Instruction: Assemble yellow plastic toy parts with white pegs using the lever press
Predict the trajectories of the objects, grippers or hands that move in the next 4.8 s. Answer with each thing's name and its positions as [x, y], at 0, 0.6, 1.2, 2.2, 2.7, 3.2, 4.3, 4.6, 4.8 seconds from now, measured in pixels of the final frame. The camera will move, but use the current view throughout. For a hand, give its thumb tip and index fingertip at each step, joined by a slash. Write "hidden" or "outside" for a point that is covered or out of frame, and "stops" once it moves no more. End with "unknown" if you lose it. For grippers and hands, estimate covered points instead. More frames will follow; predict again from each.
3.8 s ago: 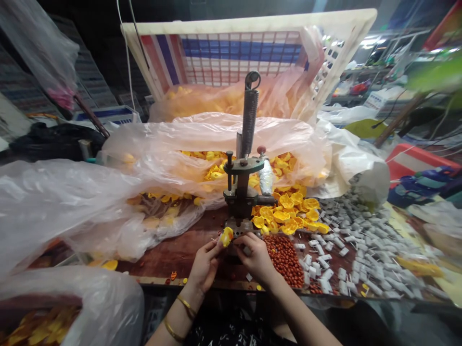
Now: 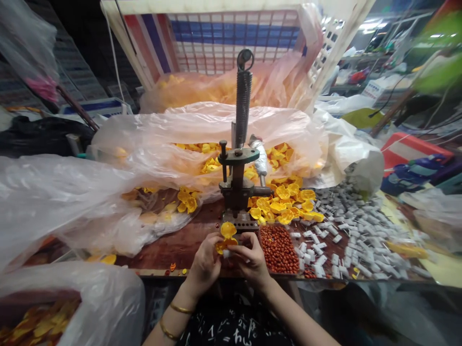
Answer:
press lever with white-wrapped handle: [259, 156] [259, 156] [259, 156] [263, 140] [263, 145] [261, 162] stops
yellow plastic toy shell: [227, 237] [215, 228] [225, 233] [235, 217] [228, 217] hidden hidden hidden hidden
yellow plastic toy shell: hidden hidden hidden hidden hidden [185, 206] [225, 238] [227, 236] [228, 232]
white plastic block with peg: [226, 252] [216, 235] [218, 235] hidden hidden hidden hidden hidden hidden
white plastic block with peg: hidden hidden hidden hidden hidden hidden [241, 241] [231, 239] [225, 238]
left hand: [213, 254]/[222, 240] [219, 240]/[218, 227] [224, 236]/[227, 235] [234, 223]/[237, 223] [229, 221]/[231, 218] [187, 212]/[177, 206] [227, 250]/[230, 230] [226, 249]/[228, 233] [227, 250]/[232, 235]
right hand: [233, 253]/[227, 247] [281, 243]/[276, 247] [231, 244]/[228, 245] [271, 121]/[258, 136] [266, 129]/[255, 138] [306, 223]/[307, 225] [237, 241]/[236, 239] [237, 252]/[231, 248] [236, 254]/[227, 243]

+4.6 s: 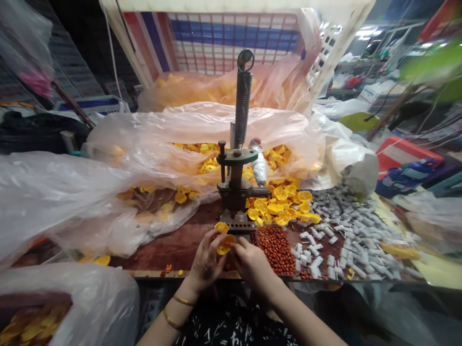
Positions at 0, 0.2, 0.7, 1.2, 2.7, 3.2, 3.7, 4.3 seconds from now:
press lever with white-wrapped handle: [258, 163] [258, 163] [258, 163] [258, 163] [289, 172] [259, 165] stops
yellow plastic toy shell: [224, 237] [225, 233] [208, 227] [219, 230] [232, 220] hidden hidden hidden
yellow plastic toy shell: hidden hidden hidden hidden [181, 195] [181, 195] [182, 194] [214, 238]
white plastic block with peg: [229, 240] [222, 239] [208, 236] [213, 233] hidden hidden hidden hidden
left hand: [223, 250]/[225, 234] [224, 251]/[230, 236] [214, 236]/[208, 231] [216, 233]/[216, 231] [234, 224]/[232, 223] unknown
right hand: [234, 254]/[228, 249] [234, 256]/[224, 244] [269, 243]/[263, 245] [234, 241]/[229, 239] [284, 163]/[269, 158] [290, 206]/[287, 205] [314, 237]/[314, 237] [234, 240]/[237, 236]

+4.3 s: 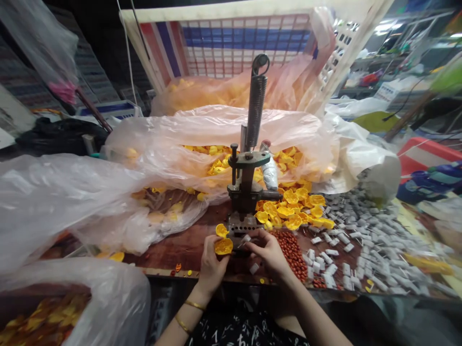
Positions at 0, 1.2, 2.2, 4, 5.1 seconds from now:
yellow plastic toy shell: [223, 239] [224, 229] [234, 234] [213, 216] hidden
white plastic block with peg: [245, 240] [220, 235] [227, 238] hidden hidden
left hand: [226, 250]/[222, 239] [227, 235]/[226, 227] [232, 238]/[236, 235] [208, 227]/[207, 220] [198, 226]/[204, 223]
right hand: [243, 243]/[246, 238] [281, 244]/[276, 245] [241, 242]/[242, 241] [282, 177]/[277, 176] [266, 241]/[268, 234]

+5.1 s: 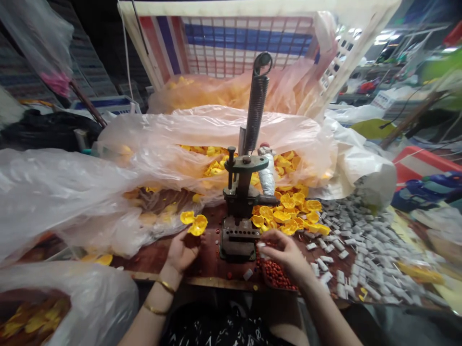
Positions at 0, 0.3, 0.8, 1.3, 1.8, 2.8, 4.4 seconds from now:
yellow plastic toy shell: [193, 222] [219, 245] [223, 248] [224, 250] [229, 247] [227, 239] hidden
white plastic block with peg: [261, 247] [235, 253] [233, 256] [231, 258] [230, 260] [220, 243] hidden
left hand: [192, 229]/[198, 226] [218, 248]/[226, 249] [222, 252]/[228, 256] [224, 253]/[230, 256] [232, 267]/[232, 254] [223, 247]/[226, 242] [143, 231]/[131, 218]
right hand: [262, 249]/[264, 240] [233, 256]/[237, 248] [236, 263]/[229, 261] [230, 274]/[221, 266] [246, 257]/[245, 251] [233, 252]/[230, 250] [335, 250]/[337, 249]

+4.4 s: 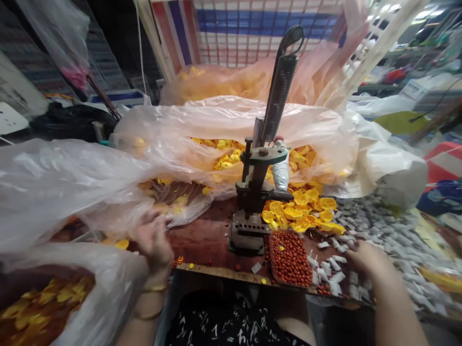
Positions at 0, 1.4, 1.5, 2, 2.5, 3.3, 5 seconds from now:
yellow plastic toy shell: hidden [234, 248] [231, 245] [235, 237] [231, 232] [234, 232] hidden
left hand: [157, 219]/[146, 207] [231, 231]/[234, 239] [228, 228]/[231, 236] [240, 249]/[238, 235] [229, 237]/[231, 230] [232, 236]/[237, 233] unknown
right hand: [349, 250]/[351, 250] [242, 256]/[235, 254] [241, 257]/[231, 253] [259, 245]/[253, 236] [282, 241]/[277, 241] [241, 239]/[240, 238] [318, 244]/[322, 247]

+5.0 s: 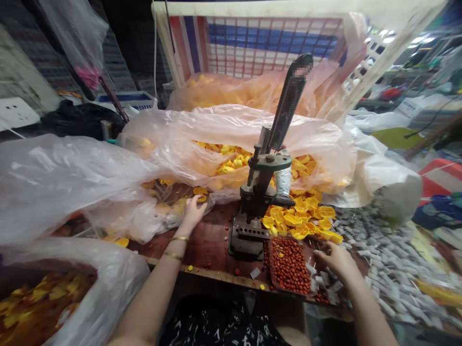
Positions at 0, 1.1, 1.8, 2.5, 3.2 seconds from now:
yellow plastic toy shell: hidden [234, 244] [232, 246] [232, 230] [237, 234]
white plastic block with peg: hidden [248, 243] [238, 238] [229, 234] [231, 237]
right hand: [316, 251]/[321, 254] [249, 246]/[247, 244] [236, 252]/[238, 240] [291, 246]/[286, 247] [245, 242]/[243, 239]

